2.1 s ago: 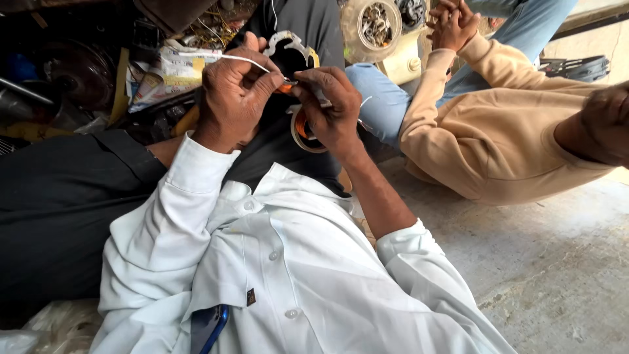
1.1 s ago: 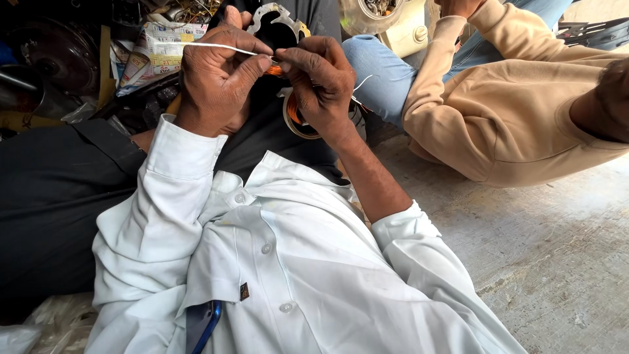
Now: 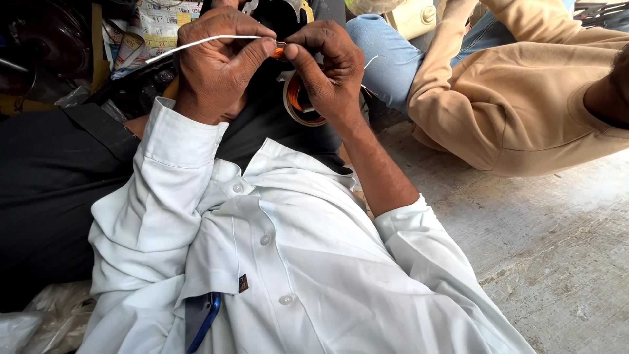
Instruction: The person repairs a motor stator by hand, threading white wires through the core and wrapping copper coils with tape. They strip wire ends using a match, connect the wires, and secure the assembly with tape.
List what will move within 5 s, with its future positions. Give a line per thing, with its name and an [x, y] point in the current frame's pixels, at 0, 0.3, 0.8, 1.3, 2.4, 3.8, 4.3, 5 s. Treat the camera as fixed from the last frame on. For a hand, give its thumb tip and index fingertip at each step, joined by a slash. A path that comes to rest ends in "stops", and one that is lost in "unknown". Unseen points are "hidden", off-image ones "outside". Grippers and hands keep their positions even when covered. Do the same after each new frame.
short white insulated wire: [208, 38] [213, 38] [243, 28] [232, 20] [234, 62] [213, 39] [221, 37] [228, 38]
right hand: [288, 52]/[290, 49] [283, 49]/[286, 47] [282, 51]/[283, 48] [290, 44]/[290, 45] [285, 45]/[284, 44] [278, 48]/[280, 46] [277, 51]/[281, 45] [274, 51]/[279, 46]

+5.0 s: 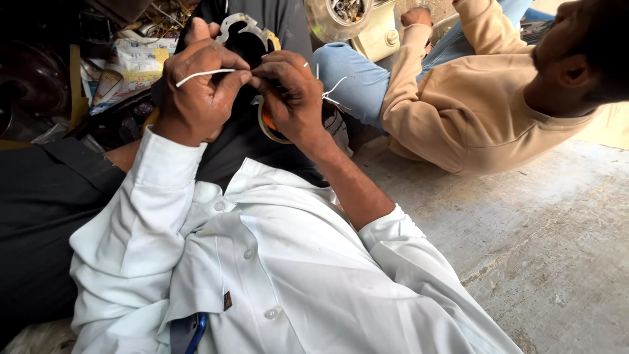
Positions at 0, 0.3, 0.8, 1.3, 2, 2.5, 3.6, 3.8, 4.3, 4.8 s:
short white insulated wire: [208, 72] [217, 79] [200, 78] [212, 78] [203, 83] [211, 95] [208, 115] [205, 117] [212, 105] [233, 87]
left hand: [249, 69]/[238, 74] [244, 76]/[237, 77] [245, 75]/[236, 73] [247, 73]/[234, 78] [213, 81]/[202, 71] [227, 88]/[220, 81] [245, 108]/[238, 86] [241, 106]/[234, 88] [247, 89]/[241, 71] [253, 72]/[251, 63]
right hand: [252, 80]/[256, 75] [247, 83]/[254, 78] [250, 85]/[254, 75] [249, 79]/[252, 75] [245, 86]/[245, 74] [302, 57]/[313, 34] [394, 9]/[386, 9] [402, 10]/[405, 2] [336, 19]/[339, 14] outside

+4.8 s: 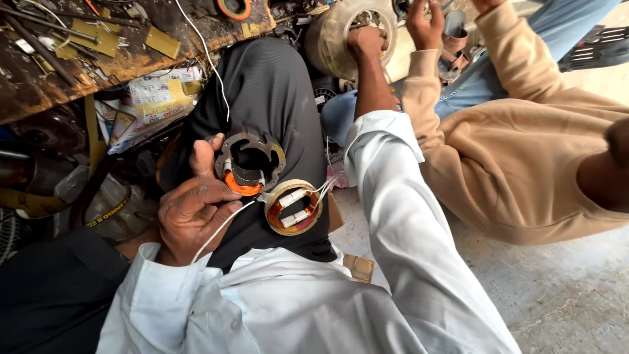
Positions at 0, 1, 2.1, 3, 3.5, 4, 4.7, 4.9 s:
short white insulated wire: [221, 227] [220, 240] [217, 244] [214, 253] [222, 241] [210, 244] [214, 247] [216, 239]
left hand: [242, 203]/[238, 198] [241, 206]/[236, 198] [243, 207]/[237, 201] [244, 216]/[238, 208] [238, 211]/[236, 201] [234, 205]/[230, 195] [237, 216]/[232, 205] [239, 218]/[232, 205]
right hand: [357, 25]/[363, 24] [362, 39]/[371, 34] [356, 37]/[361, 22] [400, 42]/[400, 29] [357, 38]/[357, 24] [358, 51]/[355, 48] [393, 101]/[397, 87] [383, 146]/[391, 131]

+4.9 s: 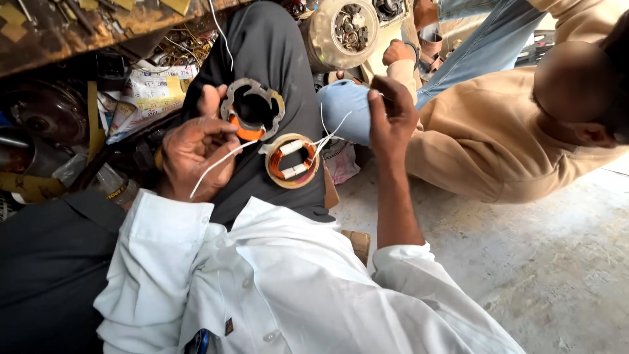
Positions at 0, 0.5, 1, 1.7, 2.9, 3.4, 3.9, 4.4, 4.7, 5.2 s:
short white insulated wire: [216, 163] [195, 169] [202, 165] [209, 176] [238, 132] [235, 130] [244, 117] [248, 120] [255, 122] [243, 125]
left hand: [240, 145]/[233, 127] [234, 149]/[233, 148] [245, 152]/[241, 143] [250, 158]/[247, 151] [260, 136]/[256, 137] [258, 137]/[252, 136] [263, 133]/[254, 126] [265, 135]/[257, 129] stops
right hand: [374, 94]/[380, 81] [253, 158]/[255, 139] [258, 159]/[257, 145] [250, 161]/[252, 150] [273, 141]/[272, 136] [259, 134]/[261, 134] [265, 134]/[266, 133] [269, 133]/[270, 132] stops

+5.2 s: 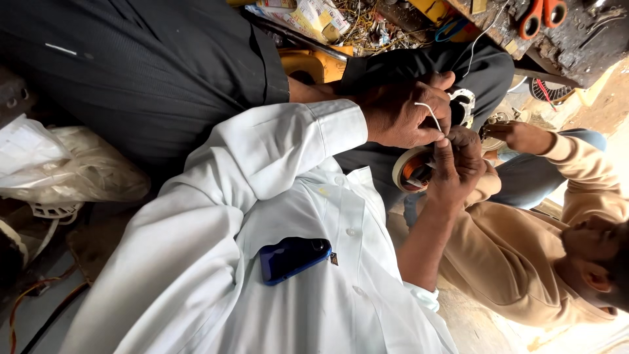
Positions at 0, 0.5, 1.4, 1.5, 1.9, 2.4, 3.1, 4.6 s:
short white insulated wire: [432, 113] [436, 122] [481, 163] [484, 158] [470, 177] [487, 167] [460, 163] [436, 152]
left hand: [439, 142]/[438, 131] [440, 150]/[440, 139] [442, 140]/[447, 135] [440, 135]/[449, 134] [461, 137]/[454, 140] [463, 128]/[446, 134] [451, 134]/[450, 136] [429, 136]/[434, 131]
right hand: [443, 139]/[444, 138] [442, 145]/[447, 145] [466, 151]/[480, 146] [483, 158]/[485, 152] [446, 151]/[453, 143] [466, 152]/[467, 146] [452, 146]/[463, 144] [434, 144]/[439, 145]

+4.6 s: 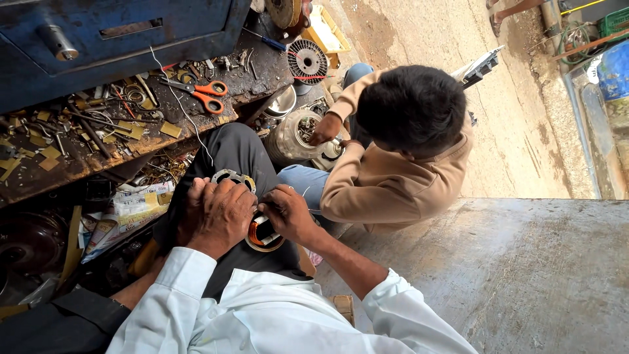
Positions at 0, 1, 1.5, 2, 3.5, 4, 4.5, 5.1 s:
short white insulated wire: [267, 208] [258, 196] [254, 196] [253, 193] [280, 184] [262, 217] [218, 227] [222, 228]
left hand: [252, 208]/[247, 205] [248, 201]/[244, 196] [250, 198]/[242, 194] [246, 194]/[240, 196] [237, 195]/[235, 193] [239, 194]/[232, 197] [234, 198]/[231, 196] [237, 201]/[233, 200]
right hand: [260, 207]/[264, 203] [257, 200]/[259, 195] [256, 197]/[257, 194] [258, 195]/[259, 193] [284, 223]/[268, 184] [240, 204]/[240, 193] [235, 199]/[236, 190] [236, 197]/[235, 191]

